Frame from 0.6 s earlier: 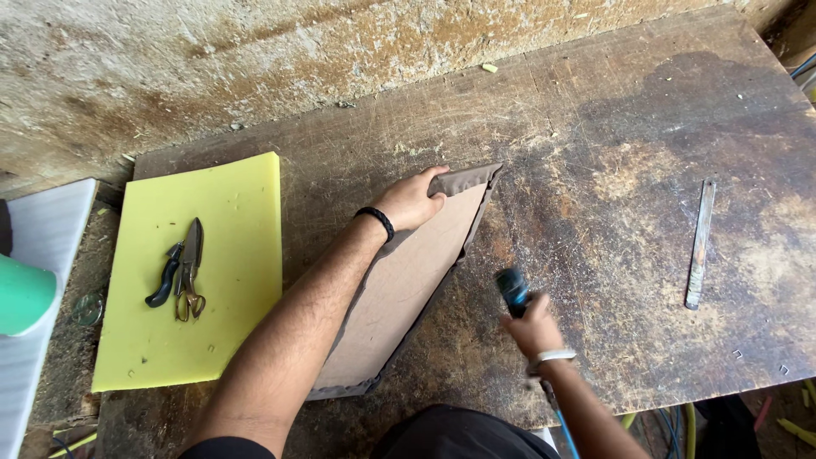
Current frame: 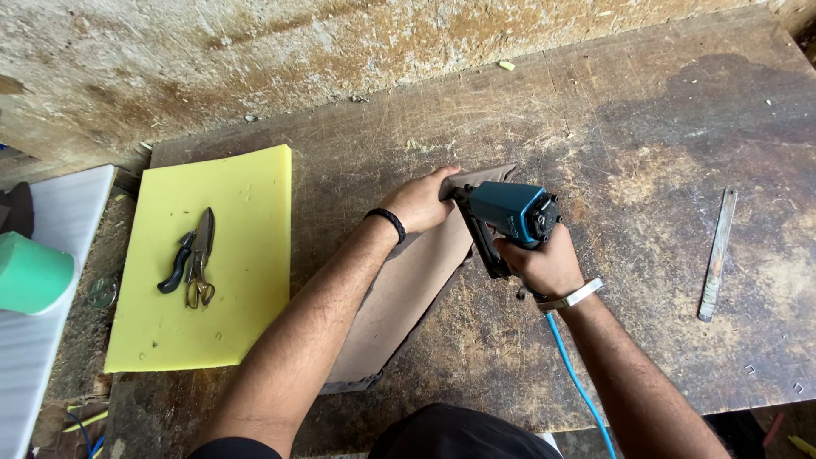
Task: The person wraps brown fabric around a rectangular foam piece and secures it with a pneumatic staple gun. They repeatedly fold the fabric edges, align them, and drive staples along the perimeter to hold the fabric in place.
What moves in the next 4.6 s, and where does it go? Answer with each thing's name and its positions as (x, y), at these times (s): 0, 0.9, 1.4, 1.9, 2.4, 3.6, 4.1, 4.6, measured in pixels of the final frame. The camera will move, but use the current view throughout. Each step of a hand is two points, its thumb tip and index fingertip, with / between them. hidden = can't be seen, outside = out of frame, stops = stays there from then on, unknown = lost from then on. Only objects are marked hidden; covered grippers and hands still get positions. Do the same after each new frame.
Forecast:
board wrapped in brown fabric: (411, 283) (386, 293) (383, 300) (383, 301) (384, 306) (381, 290) (383, 291) (377, 299)
blue pneumatic staple gun: (507, 223) (472, 257) (487, 226) (486, 229) (466, 253) (465, 261) (447, 268) (413, 362)
left hand: (448, 210)/(454, 171) (416, 235)/(419, 179) (418, 239)/(423, 180) (415, 243)/(425, 182) (422, 245)/(431, 178) (385, 281)/(383, 218) (382, 288)/(384, 216) (304, 317)/(342, 269)
right hand: (501, 248)/(501, 227) (481, 291)/(485, 279) (488, 255)/(496, 236) (488, 261)/(495, 246) (473, 282)/(478, 265) (468, 289)/(474, 272) (452, 300)/(460, 291) (427, 391)/(432, 372)

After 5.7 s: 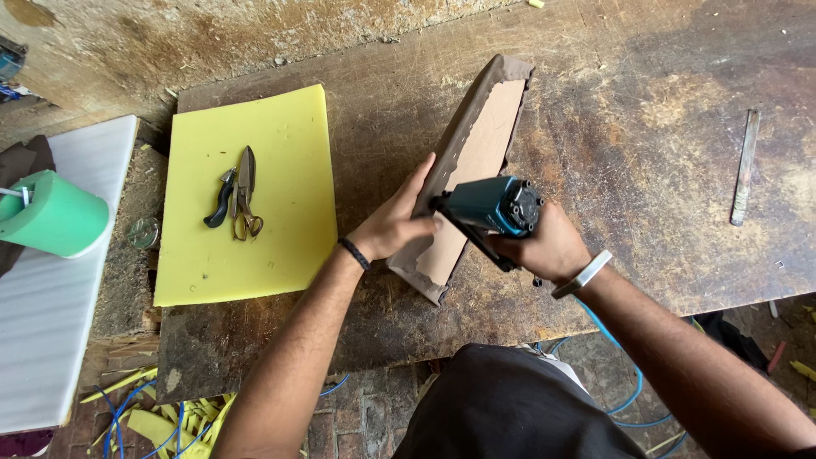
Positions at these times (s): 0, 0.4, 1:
board wrapped in brown fabric: (467, 172) (455, 179) (371, 205)
blue pneumatic staple gun: (492, 214) (478, 243) (451, 231)
left hand: (442, 220)/(430, 154) (404, 195)/(406, 163) (431, 268)/(414, 232)
right hand: (492, 243)/(499, 234) (483, 270)/(491, 259) (436, 251)/(432, 236)

